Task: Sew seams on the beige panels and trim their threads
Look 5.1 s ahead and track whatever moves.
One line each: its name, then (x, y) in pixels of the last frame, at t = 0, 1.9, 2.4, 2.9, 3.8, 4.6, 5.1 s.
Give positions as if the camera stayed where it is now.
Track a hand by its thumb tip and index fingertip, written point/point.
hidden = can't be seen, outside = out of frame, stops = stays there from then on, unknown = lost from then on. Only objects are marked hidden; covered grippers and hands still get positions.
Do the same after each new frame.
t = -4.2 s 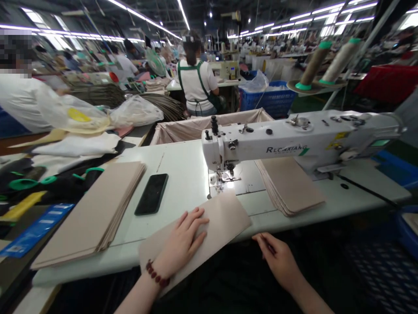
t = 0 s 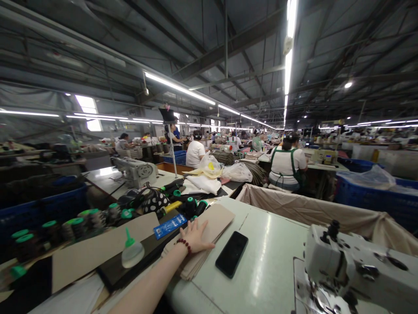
beige panel: hidden hidden hidden outside outside outside (286, 293)
left hand: (214, 247)/(206, 221) (245, 277)/(246, 264) unknown

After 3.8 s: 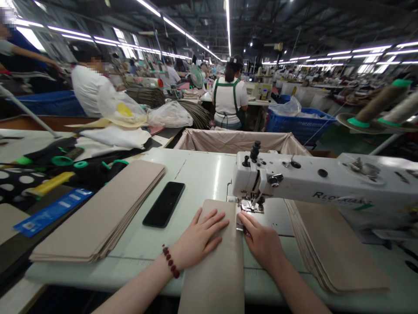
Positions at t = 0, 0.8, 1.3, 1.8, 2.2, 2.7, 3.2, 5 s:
beige panel: (216, 260) (220, 237) (214, 220) (214, 226) (220, 221) (221, 203) (221, 191) (218, 187)
left hand: (221, 238)/(230, 222) (220, 246)/(229, 224) (216, 240)/(227, 224) (220, 245)/(228, 223) (220, 239)/(229, 221) (221, 239)/(229, 221) (224, 241)/(233, 222) (223, 222)/(230, 208)

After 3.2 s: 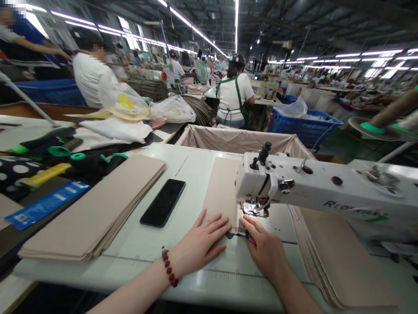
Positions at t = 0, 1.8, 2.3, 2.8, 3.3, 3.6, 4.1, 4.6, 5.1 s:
beige panel: (223, 192) (220, 188) (219, 187) (208, 227) (205, 294) (210, 296) (199, 295) outside outside
thread snips: (246, 234) hidden hidden hidden hidden outside outside outside outside
left hand: (225, 246)/(235, 226) (224, 224)/(232, 210) (224, 226)/(230, 208) (223, 226)/(215, 201) (233, 284)/(240, 247) (249, 310)/(262, 268) (265, 311)/(267, 305) outside (179, 295)/(170, 293)

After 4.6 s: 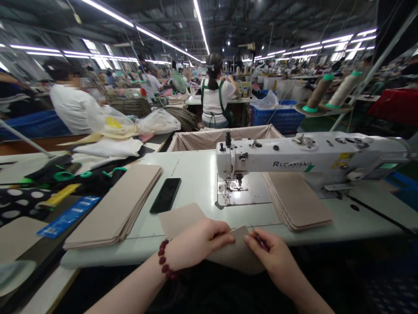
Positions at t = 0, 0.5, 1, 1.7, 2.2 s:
beige panel: (212, 237) (225, 257) (219, 257) (96, 172) (121, 201)
thread snips: (259, 240) (302, 228) (283, 223) (264, 217) (258, 201)
left hand: (234, 239)/(224, 250) (183, 232)/(178, 236) (172, 229)/(171, 230) (58, 188)/(69, 175) (114, 226)/(121, 221)
right hand: (248, 238)/(252, 251) (288, 227)/(289, 234) unknown

